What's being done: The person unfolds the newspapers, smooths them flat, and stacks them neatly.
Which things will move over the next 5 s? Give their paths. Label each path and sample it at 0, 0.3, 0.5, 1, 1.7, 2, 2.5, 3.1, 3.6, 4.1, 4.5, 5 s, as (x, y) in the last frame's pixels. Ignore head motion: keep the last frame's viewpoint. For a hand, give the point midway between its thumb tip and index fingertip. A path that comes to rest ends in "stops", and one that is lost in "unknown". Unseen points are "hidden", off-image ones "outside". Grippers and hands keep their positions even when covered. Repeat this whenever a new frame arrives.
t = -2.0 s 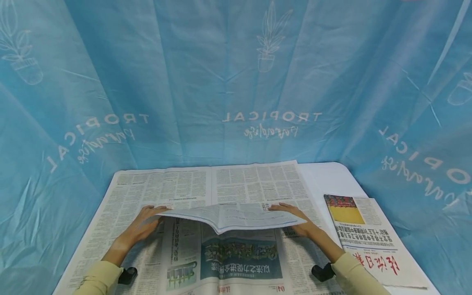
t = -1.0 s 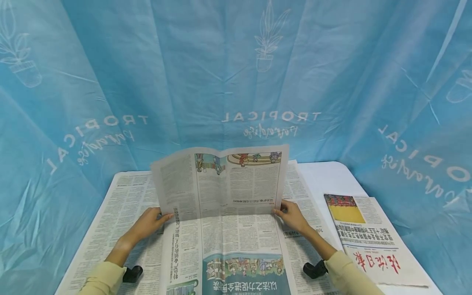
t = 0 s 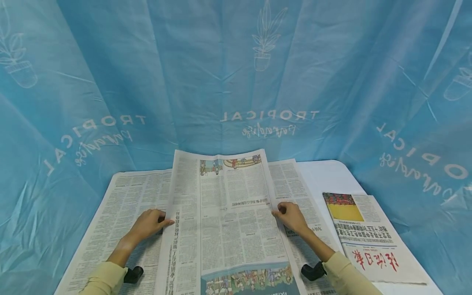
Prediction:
newspaper with cartoon illustrations: (223, 218) (223, 221) (223, 221) (223, 220) (224, 221) (230, 224) (221, 210) (222, 212) (224, 214) (222, 214) (219, 213) (214, 213)
left hand: (170, 226) (168, 229) (168, 229) (168, 229) (190, 218) (232, 213) (264, 206) (269, 206) (272, 210) (268, 210) (264, 209) (259, 207)
right hand: (276, 215) (275, 217) (275, 216) (276, 224) (281, 235) (281, 231) (280, 233) (280, 236) (279, 236) (280, 233) (279, 218) (276, 217)

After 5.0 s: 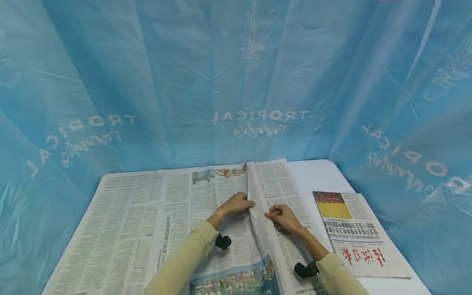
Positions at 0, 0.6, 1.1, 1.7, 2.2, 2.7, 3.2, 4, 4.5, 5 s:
newspaper with cartoon illustrations: (205, 213) (225, 227) (216, 222) (211, 226) (205, 227) (204, 227) (197, 227) stops
left hand: (250, 206) (222, 196) (177, 200) (165, 217) (150, 223) (136, 226) (127, 229) (115, 235) (102, 240) (85, 236)
right hand: (267, 216) (267, 217) (268, 217) (268, 217) (273, 214) (283, 212) (291, 212) (300, 211) (304, 210) (306, 210)

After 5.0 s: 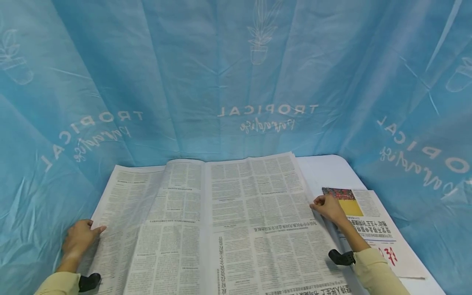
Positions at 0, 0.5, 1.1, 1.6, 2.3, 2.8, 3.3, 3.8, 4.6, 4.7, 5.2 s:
newspaper with cartoon illustrations: (206, 224) (204, 223) (198, 223) (193, 225) (186, 223) stops
newspaper with red masthead and yellow photo: (368, 229) (368, 229) (368, 229) (368, 229) (368, 229) (368, 229) (368, 229) (368, 229) (365, 227) (365, 227) (355, 226)
left hand: (98, 228) (93, 228) (93, 226) (91, 225) (106, 218) (163, 211) (215, 208) (238, 215) (257, 218) (259, 217) (260, 215)
right hand: (314, 207) (318, 206) (319, 207) (319, 208) (320, 208) (326, 213) (338, 222) (343, 236) (350, 236) (350, 236) (342, 237)

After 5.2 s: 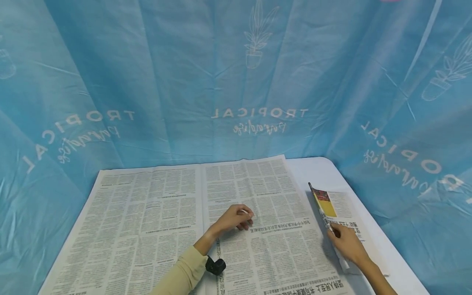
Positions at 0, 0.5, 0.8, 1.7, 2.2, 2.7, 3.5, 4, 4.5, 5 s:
newspaper with red masthead and yellow photo: (345, 224) (314, 222) (296, 223) (262, 225) (252, 227) (231, 230) (224, 234) stops
left hand: (254, 215) (253, 215) (254, 216) (240, 206) (231, 206) (214, 210) (196, 204) (202, 197) stops
right hand: (331, 235) (303, 235) (286, 238) (247, 245) (235, 248) (234, 242) (245, 235) stops

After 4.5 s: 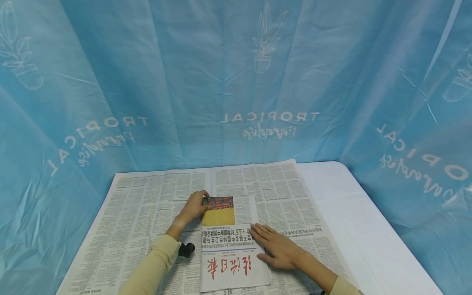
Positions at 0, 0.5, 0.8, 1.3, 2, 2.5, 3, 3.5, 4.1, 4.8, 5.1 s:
newspaper with red masthead and yellow photo: (232, 238) (232, 237) (232, 236) (232, 236) (231, 235) (233, 236) (235, 237) (233, 238) (225, 244) (221, 247) (225, 246)
left hand: (212, 203) (209, 203) (208, 202) (208, 197) (207, 198) (204, 201) (203, 203) (202, 211) (198, 222) (188, 217) (192, 213)
right hand: (253, 243) (253, 242) (252, 240) (262, 225) (256, 237) (256, 238) (258, 236) (260, 235) (263, 234) (272, 237) (277, 238)

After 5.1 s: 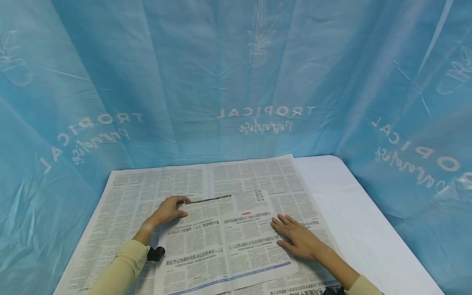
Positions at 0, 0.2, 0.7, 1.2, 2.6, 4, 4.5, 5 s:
newspaper with red masthead and yellow photo: (223, 241) (227, 241) (227, 241) (226, 242) (225, 242) (228, 235) (225, 227) (225, 226)
left hand: (190, 209) (191, 208) (177, 214) (172, 230) (169, 225) (162, 227) (167, 217) (171, 226)
right hand: (275, 233) (277, 234) (278, 231) (276, 221) (270, 222) unknown

